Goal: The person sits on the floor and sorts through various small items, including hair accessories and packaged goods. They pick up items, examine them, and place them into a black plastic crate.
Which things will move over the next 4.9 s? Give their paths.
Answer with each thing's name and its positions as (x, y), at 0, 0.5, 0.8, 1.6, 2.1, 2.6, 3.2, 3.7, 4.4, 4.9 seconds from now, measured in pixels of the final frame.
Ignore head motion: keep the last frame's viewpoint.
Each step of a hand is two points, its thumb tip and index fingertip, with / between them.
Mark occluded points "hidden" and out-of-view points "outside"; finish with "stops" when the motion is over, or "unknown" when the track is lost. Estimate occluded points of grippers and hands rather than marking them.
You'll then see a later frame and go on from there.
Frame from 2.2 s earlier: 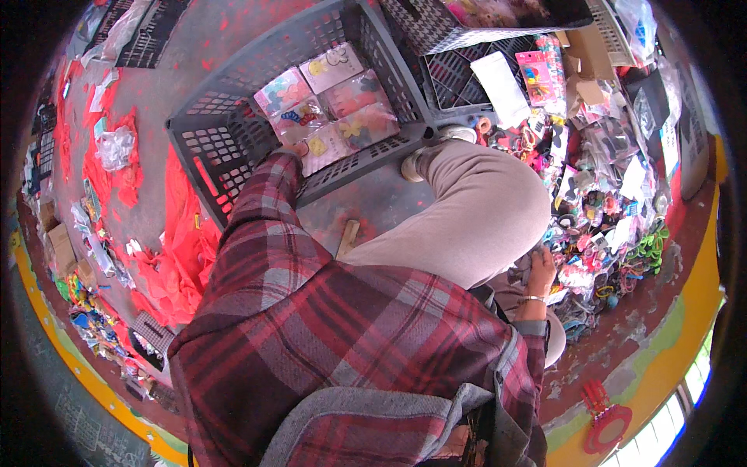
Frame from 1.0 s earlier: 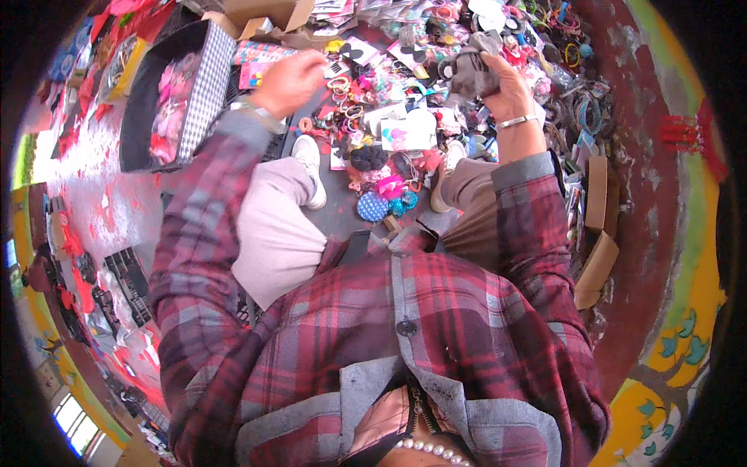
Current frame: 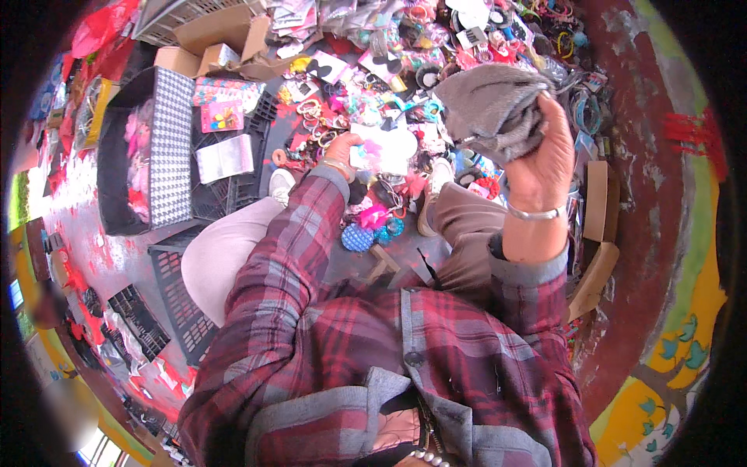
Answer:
gray cleaning cloth: (493, 109) (338, 105) (297, 116) (319, 109) (368, 103) (430, 75) (382, 117) (425, 79) (333, 142) (431, 90)
packet of pink and blue hair patches: (382, 149) (410, 103) (369, 84) (325, 193) (349, 184) (294, 142) (332, 169) (325, 174) (323, 207) (292, 172)
left hand: (361, 139)/(367, 132) (278, 121)/(317, 89) (243, 121)/(301, 93) (282, 132)/(330, 93) (335, 152)/(355, 111) (269, 131)/(278, 99) (324, 147)/(334, 123) (312, 141)/(325, 133) (322, 169)/(336, 155) (267, 142)/(280, 127)
right hand: (544, 94)/(533, 82) (314, 179)/(314, 121) (307, 219)/(307, 170) (324, 117)/(332, 65) (367, 92)/(393, 97) (467, 53)/(430, 37) (375, 102)/(370, 82) (446, 64)/(439, 49) (348, 154)/(336, 137) (466, 65)/(449, 49)

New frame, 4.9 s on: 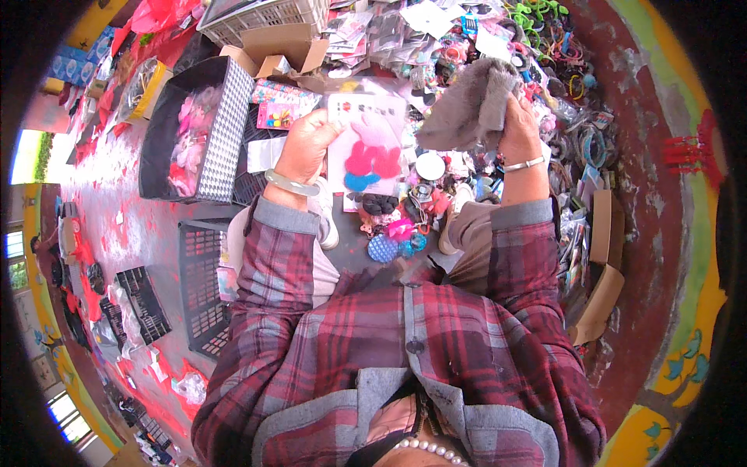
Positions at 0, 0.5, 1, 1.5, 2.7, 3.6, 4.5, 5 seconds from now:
gray cleaning cloth: (469, 105) (409, 126) (394, 142) (387, 132) (404, 110) (387, 111) (405, 171) (427, 192)
packet of pink and blue hair patches: (366, 145) (375, 145) (352, 117) (345, 94) (335, 93) (353, 109) (213, 288) (267, 289)
left hand: (346, 123)/(356, 115) (360, 117)/(369, 109) (328, 103)/(335, 100) (317, 99)/(327, 91) (319, 96)/(347, 76) (333, 106)/(365, 89) (208, 293)/(205, 285) (268, 298)/(264, 292)
right hand: (495, 88)/(483, 77) (402, 122)/(399, 107) (388, 143)/(384, 131) (381, 125)/(381, 113) (411, 137)/(400, 95) (399, 123)/(394, 86) (412, 160)/(409, 147) (424, 174)/(429, 163)

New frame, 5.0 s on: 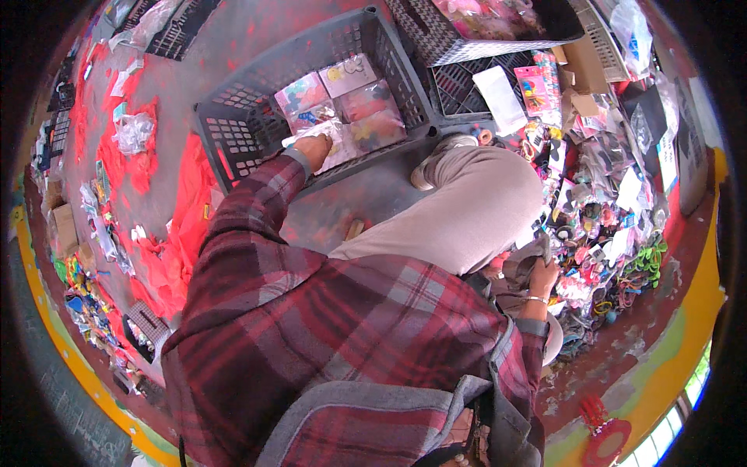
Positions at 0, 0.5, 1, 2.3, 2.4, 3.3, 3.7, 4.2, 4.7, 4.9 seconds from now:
gray cleaning cloth: (523, 262) (520, 272) (520, 273) (583, 301) (575, 289) (593, 284) (604, 239) (607, 220) (601, 241) (580, 272)
packet of black rectangular hair patches: hidden hidden hidden hidden hidden hidden hidden hidden (540, 176) (497, 207)
bunch of black hair patch packets: hidden hidden hidden hidden hidden (608, 169) (608, 169) (605, 160) (574, 169) (536, 186)
left hand: (323, 152)/(324, 143) (341, 160)/(338, 152) (301, 152)/(297, 154) (619, 225)/(617, 218) (600, 271)/(602, 255) (585, 284)/(599, 274) (596, 249)/(608, 239) (604, 234)/(610, 220) (593, 251)/(604, 237) (569, 280)/(584, 270)
right hand: (539, 256)/(544, 252) (537, 259)/(541, 255) (533, 260)/(537, 255) (590, 305)/(596, 288) (583, 294)/(584, 280) (606, 216)/(599, 214) (615, 199)/(608, 201) (603, 167)/(601, 170) (580, 205)/(578, 201) (554, 223)/(549, 219)

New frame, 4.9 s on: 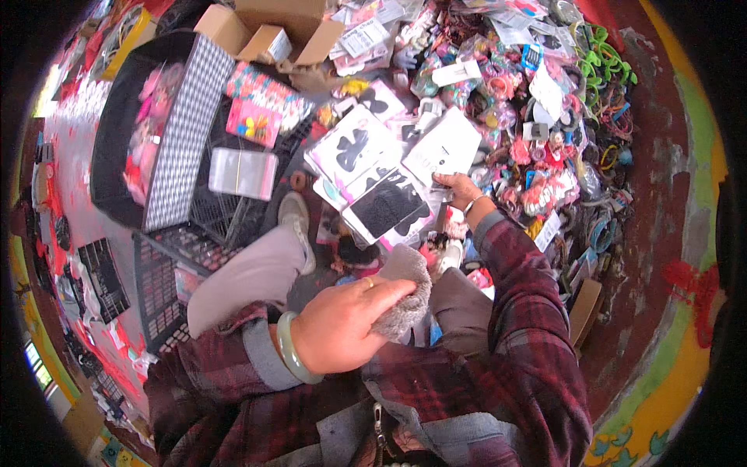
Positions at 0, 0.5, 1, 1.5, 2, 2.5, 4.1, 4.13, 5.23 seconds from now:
gray cleaning cloth: (403, 294) (370, 239) (505, 253) (510, 284) (536, 267) (554, 325) (370, 238) (388, 227) (425, 268)
packet of black rectangular hair patches: (386, 205) (366, 264) (366, 264) (370, 238) (383, 251) (357, 450) (316, 368) (316, 360) (376, 404)
bunch of black hair patch packets: (391, 154) outside stops
left hand: (381, 327)/(409, 284) (372, 268)/(379, 250) (350, 228)/(344, 222) (370, 252)/(344, 230) (369, 227)/(376, 201) (293, 292)/(357, 238) (263, 212)/(322, 187) (264, 210)/(319, 182) (372, 329)/(410, 268)
right hand: (438, 169)/(432, 169) (404, 276)/(398, 241) (562, 255)/(537, 221) (569, 275)/(559, 252) (598, 267)/(585, 239) (610, 347)/(607, 274) (375, 261)/(379, 228) (394, 244)/(406, 207) (416, 287)/(428, 241)

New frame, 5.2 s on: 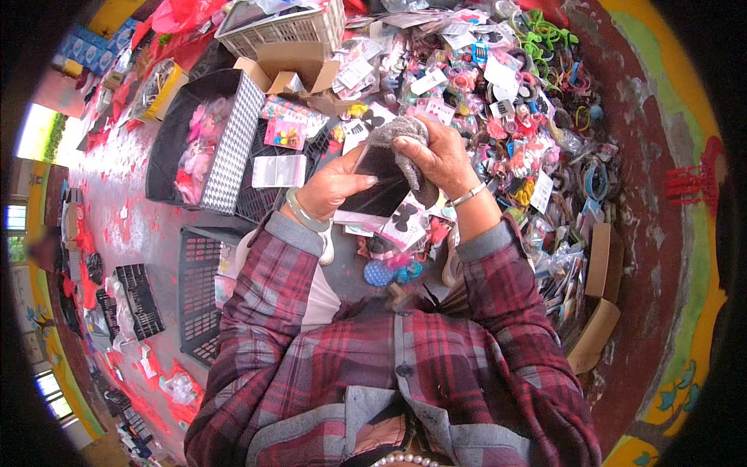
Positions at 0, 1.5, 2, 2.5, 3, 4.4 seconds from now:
gray cleaning cloth: (400, 140) (354, 143) (411, 133) (432, 149) (454, 128) (446, 128)
packet of black rectangular hair patches: (376, 187) (371, 155) (383, 175) (373, 176) (363, 166) (365, 170)
left hand: (375, 181)/(392, 143) (330, 131)/(374, 119) (374, 159)/(388, 139) (358, 168)/(378, 143) (343, 160)/(361, 132) (351, 163)/(364, 135)
right hand: (395, 143)/(400, 130) (365, 164)/(359, 126) (405, 121)/(403, 104) (417, 131)/(407, 122) (450, 108)/(445, 105) (461, 102)/(454, 86)

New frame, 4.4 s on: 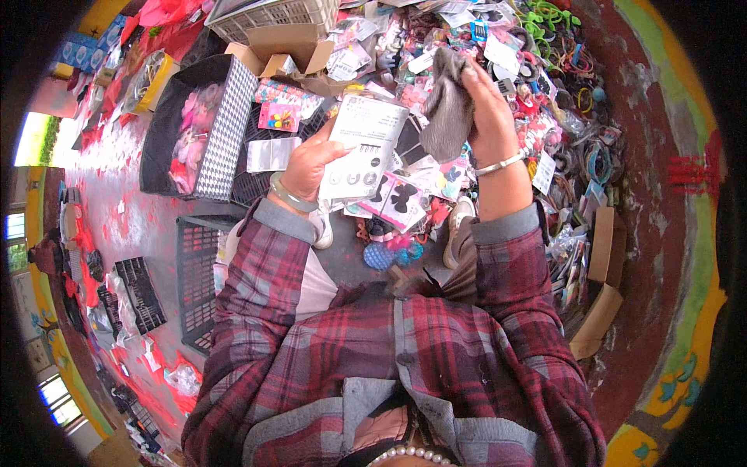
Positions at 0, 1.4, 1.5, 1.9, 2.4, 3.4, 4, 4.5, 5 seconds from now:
gray cleaning cloth: (447, 105) (388, 136) (399, 143) (396, 137) (417, 131) (431, 132) (400, 118) (446, 124) (404, 123)
packet of black rectangular hair patches: (362, 149) (366, 174) (367, 172) (373, 169) (381, 166) (366, 154) (368, 167) (360, 161) (359, 162)
left hand: (346, 143)/(359, 113) (370, 162)/(389, 132) (371, 162)/(389, 131) (372, 157)/(383, 123) (377, 159)/(392, 130) (345, 140)/(360, 120) (358, 151)/(374, 126) (343, 151)/(363, 126) (350, 150)/(365, 124)
right hand: (463, 78)/(455, 62) (403, 135)/(388, 102) (395, 134)/(384, 112) (395, 112)/(395, 104) (407, 99)/(422, 111) (426, 95)/(400, 92) (394, 116)/(397, 108) (464, 80)/(459, 74) (415, 104)/(400, 98)

